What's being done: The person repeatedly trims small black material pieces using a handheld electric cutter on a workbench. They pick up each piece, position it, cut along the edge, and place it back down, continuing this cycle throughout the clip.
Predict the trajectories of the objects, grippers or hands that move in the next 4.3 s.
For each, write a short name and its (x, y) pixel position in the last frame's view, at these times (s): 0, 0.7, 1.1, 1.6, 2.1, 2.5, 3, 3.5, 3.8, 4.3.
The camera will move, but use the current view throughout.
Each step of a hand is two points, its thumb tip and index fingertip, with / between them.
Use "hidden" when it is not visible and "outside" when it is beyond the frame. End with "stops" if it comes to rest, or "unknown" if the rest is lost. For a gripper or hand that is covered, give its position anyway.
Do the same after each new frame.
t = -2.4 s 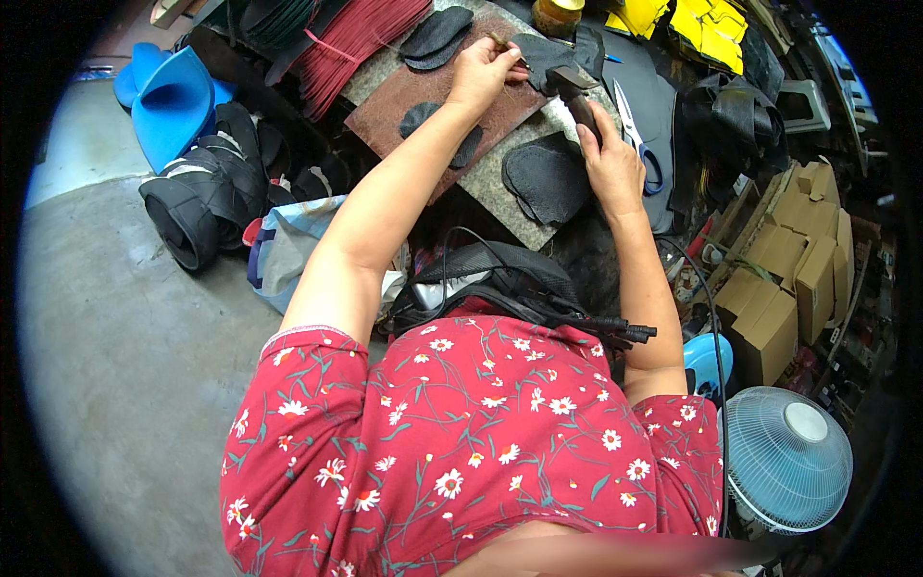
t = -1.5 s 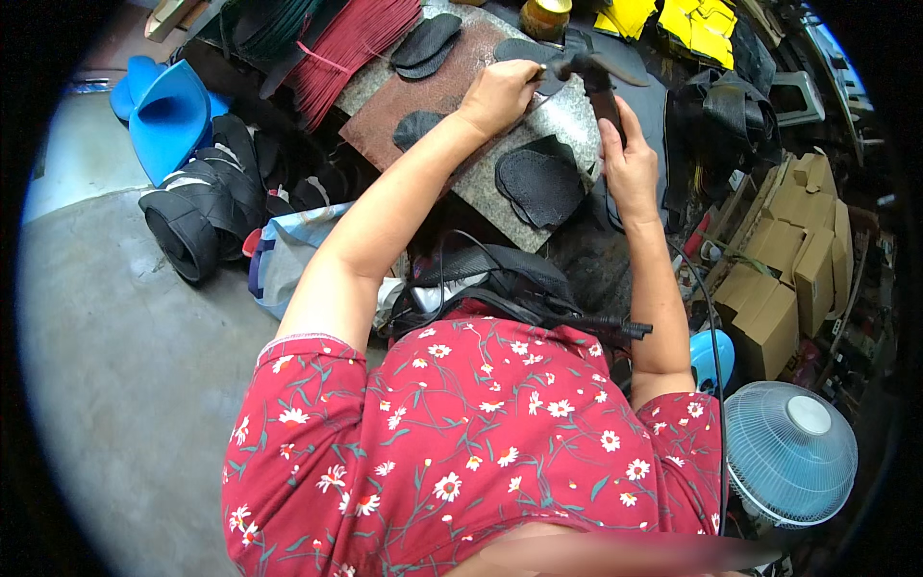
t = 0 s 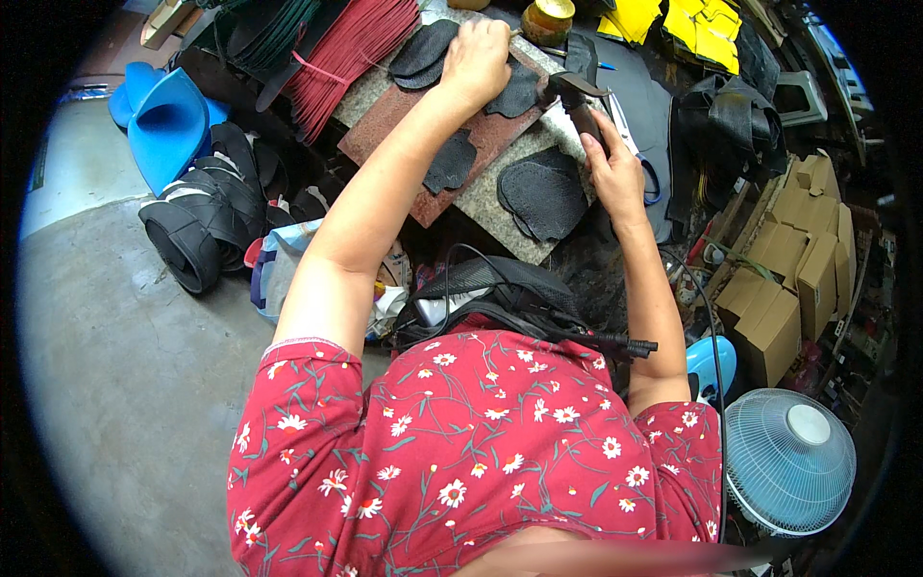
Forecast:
claw hammer: (578, 110) (596, 114) (588, 118) (590, 118) (611, 106) (588, 112) (588, 111) (614, 101) (588, 111) (590, 110)
small metal hole punch: hidden (493, 45) (522, 53) (526, 51) (554, 55) (496, 38) (523, 52) (557, 58) (540, 56) (522, 41)
black leather piece: (512, 87) (524, 82) stops
left hand: (507, 57)/(499, 34) (507, 70)/(482, 56) (539, 58)/(537, 57) (542, 63)/(532, 59) (553, 70)/(546, 61) (523, 45)/(524, 46) (539, 62)/(535, 62) (561, 77)/(553, 67) (546, 68)/(539, 62) (534, 52)/(518, 44)
right hand: (584, 136)/(592, 114) (599, 143)/(607, 122) (591, 148)/(599, 126) (593, 146)/(601, 124) (610, 129)/(624, 104) (589, 138)/(603, 113) (590, 137)/(602, 114) (615, 128)/(627, 105) (593, 138)/(605, 113) (594, 134)/(603, 113)

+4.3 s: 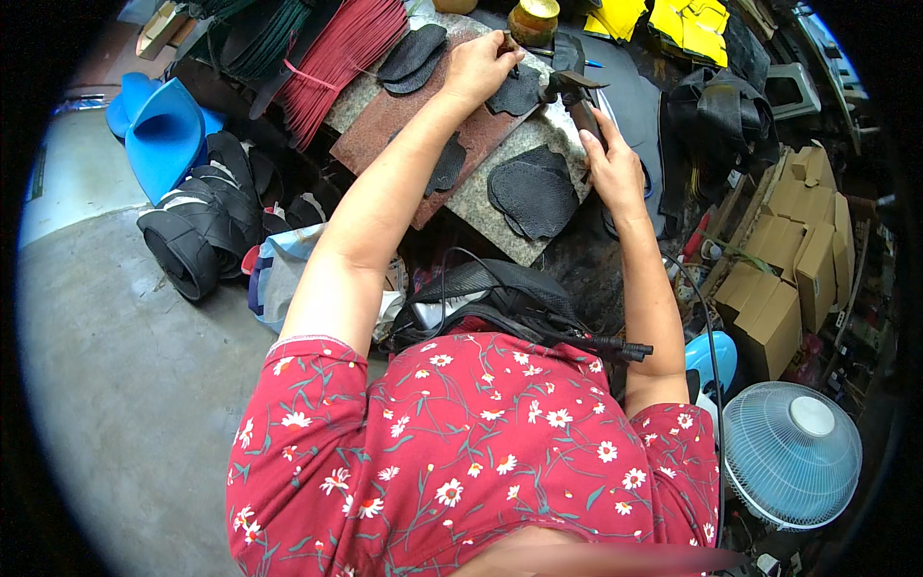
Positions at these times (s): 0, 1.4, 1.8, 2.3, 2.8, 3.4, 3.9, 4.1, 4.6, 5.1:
claw hammer: (578, 108) (623, 68) (648, 65) (585, 96) (577, 110) (636, 71) (570, 110) (572, 110) (604, 124) (602, 134)
small metal hole punch: (509, 42) (508, 48) (506, 50) (532, 53) (508, 48) (523, 49) (510, 48) (464, 35) (458, 25) (450, 13)
black leather piece: (512, 88) (516, 96) (516, 96) (516, 96) (516, 96) (516, 96) (516, 96) (516, 96) (505, 87) (452, 59)
left hand: (521, 52)/(505, 46) (521, 54)/(514, 54) (524, 58)/(514, 60) (537, 65)/(528, 59) (527, 55)/(521, 58) (538, 61)/(528, 58) (525, 49)/(519, 51) (475, 30)/(478, 35) (527, 119)/(517, 90) (438, 34)/(435, 23)
right hand: (583, 131)/(592, 110) (622, 103)/(631, 78) (645, 96)/(657, 63) (587, 124)/(598, 99) (579, 132)/(589, 115) (628, 109)/(642, 80) (577, 136)/(589, 111) (575, 136)/(587, 112) (607, 148)/(618, 130) (600, 156)/(616, 135)

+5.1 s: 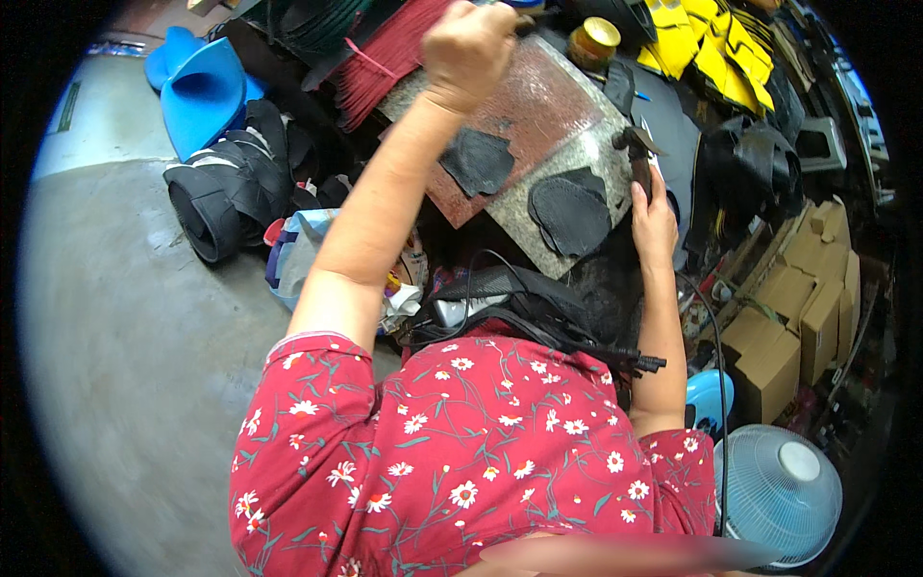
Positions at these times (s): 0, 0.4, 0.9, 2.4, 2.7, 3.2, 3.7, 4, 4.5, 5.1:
claw hammer: (640, 164) (638, 162) (636, 162) hidden (623, 142) (646, 123) (620, 137) (626, 135) (638, 131) (620, 136)
small metal hole punch: (521, 25) hidden hidden (558, 74) (561, 73) (596, 86) (565, 74) (573, 77) (588, 85) (562, 69)
black leather piece: (511, 68) (479, 49) stops
black leather piece: (570, 212) (570, 212) (581, 210) (574, 109) stops
left hand: (506, 42)/(506, 31) (561, 185)/(558, 149) (578, 199)/(585, 175) (570, 88)/(572, 82) (574, 87)/(571, 83) (589, 94)/(586, 88) (576, 84)/(576, 81) (582, 90)/(580, 85) (586, 97)/(587, 88) (572, 78)/(571, 75)

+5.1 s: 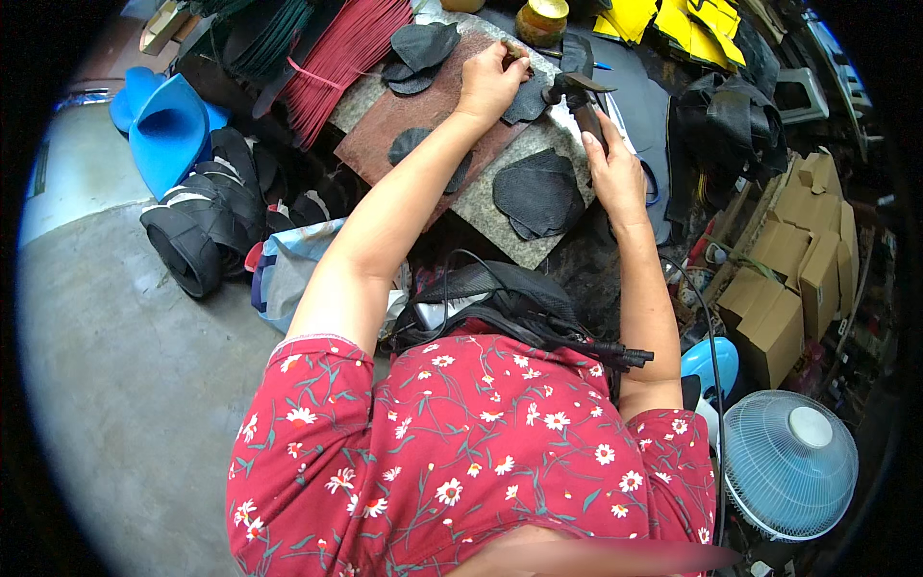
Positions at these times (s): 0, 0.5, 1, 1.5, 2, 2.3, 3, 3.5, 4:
claw hammer: (583, 111) (586, 111) (592, 100) (580, 111) (579, 113) (618, 84) (576, 118) (570, 136) (607, 106)
small metal hole punch: (513, 50) (523, 47) (531, 47) (541, 53) (521, 46) (552, 53) (488, 44) (489, 87) (514, 95)
black leather piece: (522, 94) (522, 94) (522, 94) (522, 94) (522, 94) (522, 94) (510, 98) (500, 100) (491, 103)
left hand: (525, 58)/(524, 55) (530, 56)/(528, 53) (540, 60)/(536, 53) (540, 63)/(536, 55) (537, 60)/(535, 56) (551, 63)/(548, 56) (506, 52)/(507, 52) (504, 99)/(503, 94) (517, 106)/(515, 95)
right hand: (585, 134)/(597, 113) (587, 131)/(597, 112) (598, 120)/(610, 98) (586, 134)/(597, 110) (581, 139)/(593, 117) (614, 118)/(628, 93) (577, 138)/(590, 114) (573, 160)/(583, 132) (602, 152)/(615, 118)

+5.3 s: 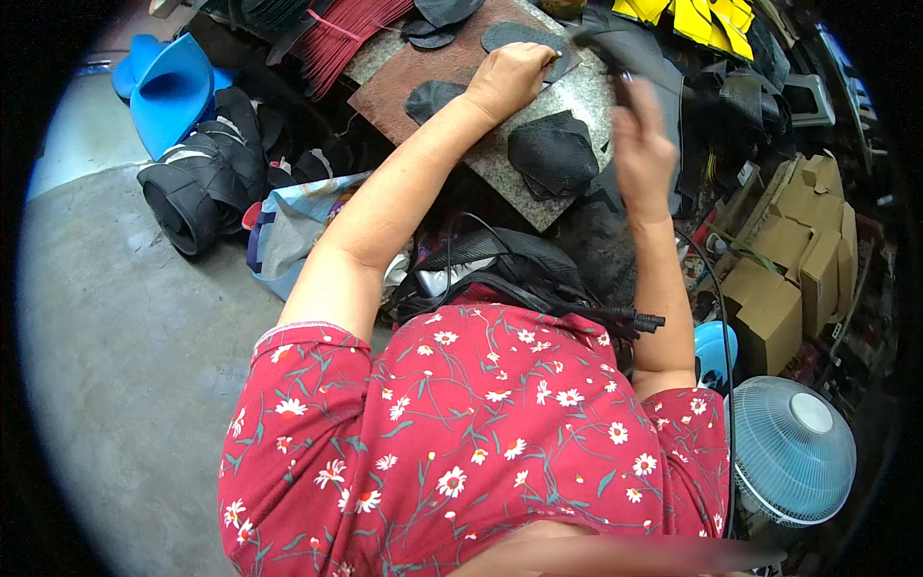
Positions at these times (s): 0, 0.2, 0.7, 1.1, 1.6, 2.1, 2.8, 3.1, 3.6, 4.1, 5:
claw hammer: (626, 75) (595, 91) (591, 80) (596, 79) (600, 78) (586, 78) (588, 75) (650, 54) (588, 78) (605, 94) (618, 123)
small metal hole punch: (554, 56) (529, 47) (521, 32) (534, 33) (544, 39) (520, 34) (520, 36) (545, 43) (539, 49) hidden hidden
black leather piece: (529, 46) (529, 46) (529, 46) (529, 46) (529, 46) (529, 46) (529, 46) (529, 46) (529, 46) (533, 29) (433, 5)
left hand: (552, 66)/(548, 56) (538, 59)/(533, 52) (533, 40)/(533, 39) (541, 46)/(538, 41) (545, 47)/(542, 41) (535, 47)/(532, 45) (535, 49)/(534, 45) (545, 54)/(543, 46) (536, 50)/(534, 45) (534, 49)/(513, 24) (542, 102)/(534, 75)
right hand: (612, 106)/(638, 70) (600, 115)/(612, 90) (593, 103)/(604, 81) (601, 95)/(613, 75) (602, 99)/(615, 78) (587, 99)/(600, 76) (591, 97)/(602, 76) (643, 92)/(657, 65) (595, 102)/(607, 79) (608, 121)/(618, 101) (616, 143)/(627, 129)

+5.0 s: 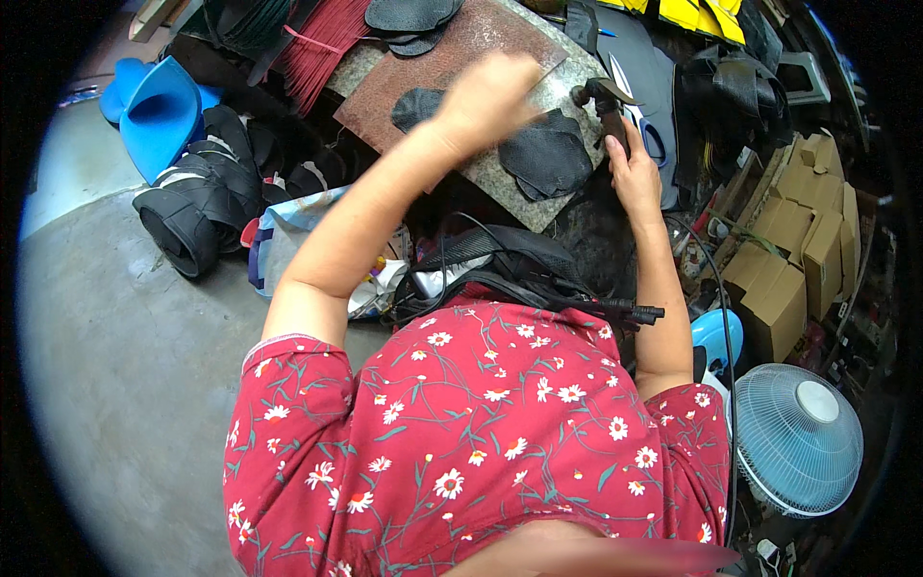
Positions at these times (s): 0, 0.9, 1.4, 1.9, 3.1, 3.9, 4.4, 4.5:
claw hammer: (610, 117) (623, 86) (597, 78) (592, 77) (610, 55) (584, 71) (587, 71) (596, 64)
small metal hole punch: hidden (553, 60) (546, 20) outside (545, 19) (494, 8) (516, 18) (520, 17)
black leather piece: (547, 154) (545, 95) (524, 63) (525, 60) (525, 60) (522, 57) (529, 62) (529, 62)
left hand: (530, 102)/(520, 75) (544, 76)/(542, 65) (529, 35)/(534, 23) (522, 8)/outside (542, 29)/(541, 23) (514, 10)/(517, 9) (532, 28)/(526, 25) (534, 26)/(527, 22)
right hand: (609, 138)/(620, 122) (616, 105)/(616, 96) (602, 103)/(611, 85) (597, 101)/(606, 85) (614, 83)/(624, 64) (591, 96)/(601, 72) (591, 92)/(602, 70) (602, 85)/(613, 61)

